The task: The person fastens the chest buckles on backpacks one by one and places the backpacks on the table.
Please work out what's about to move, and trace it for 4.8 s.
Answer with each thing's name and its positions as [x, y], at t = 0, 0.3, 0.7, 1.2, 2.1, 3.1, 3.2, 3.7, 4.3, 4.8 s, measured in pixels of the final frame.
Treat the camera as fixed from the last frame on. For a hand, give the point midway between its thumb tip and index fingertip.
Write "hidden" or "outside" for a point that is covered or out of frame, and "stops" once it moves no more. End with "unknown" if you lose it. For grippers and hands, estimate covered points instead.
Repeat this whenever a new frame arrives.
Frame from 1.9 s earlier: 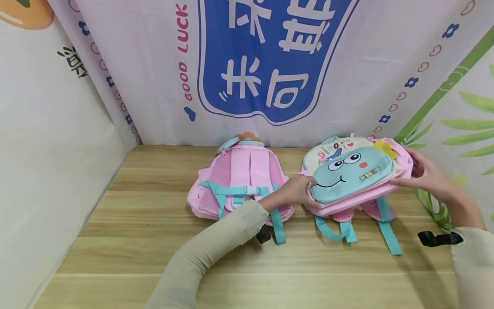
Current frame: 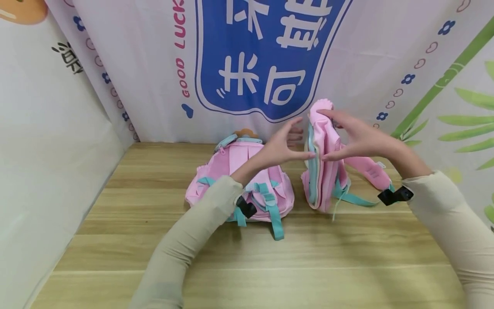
pink backpack with blue dinosaur face pocket: [325, 160] [319, 159] [315, 158] [310, 157] [302, 158] [318, 171] [319, 171] [325, 174] [329, 175] [330, 175]
left hand: [302, 137] [300, 126] [298, 133] [290, 136] [275, 144] [282, 166] [283, 168] [291, 176] [294, 182] [297, 182]
right hand: [313, 135] [304, 137] [300, 138] [304, 146] [306, 167] [325, 180] [326, 180] [331, 183] [349, 186] [353, 183]

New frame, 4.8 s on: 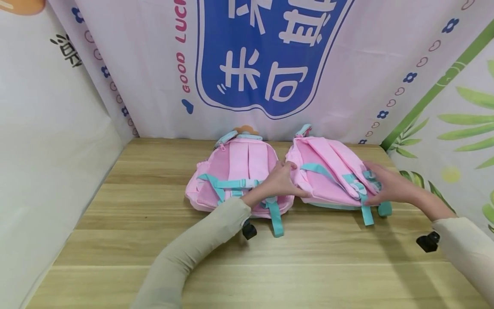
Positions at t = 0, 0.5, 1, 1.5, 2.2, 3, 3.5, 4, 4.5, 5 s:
left hand: [297, 180] [298, 183] [301, 185] [301, 185] [304, 179] [344, 185] [346, 190] [342, 190] [343, 188] [347, 187]
right hand: [354, 181] [361, 184] [362, 186] [361, 189] [359, 189] [358, 189] [357, 189] [356, 189] [357, 188] [358, 185]

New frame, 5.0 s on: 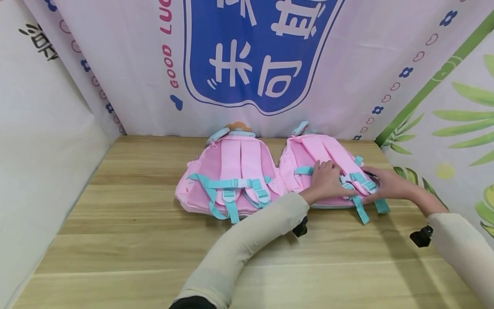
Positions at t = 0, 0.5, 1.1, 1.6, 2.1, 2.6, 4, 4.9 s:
left hand: [342, 185] [342, 184] [335, 190] [335, 189] [333, 189] [333, 186] [334, 179] [326, 179]

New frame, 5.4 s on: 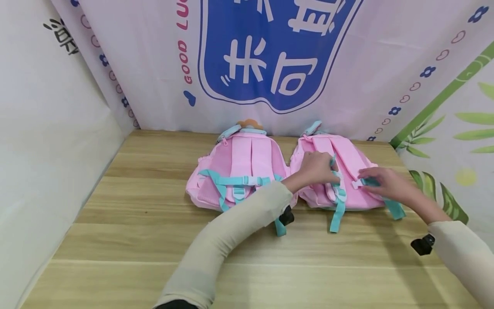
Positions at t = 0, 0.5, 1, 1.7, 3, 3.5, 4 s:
left hand: [330, 177] [337, 176] [336, 174] [337, 174] [343, 173] [343, 172] [335, 179]

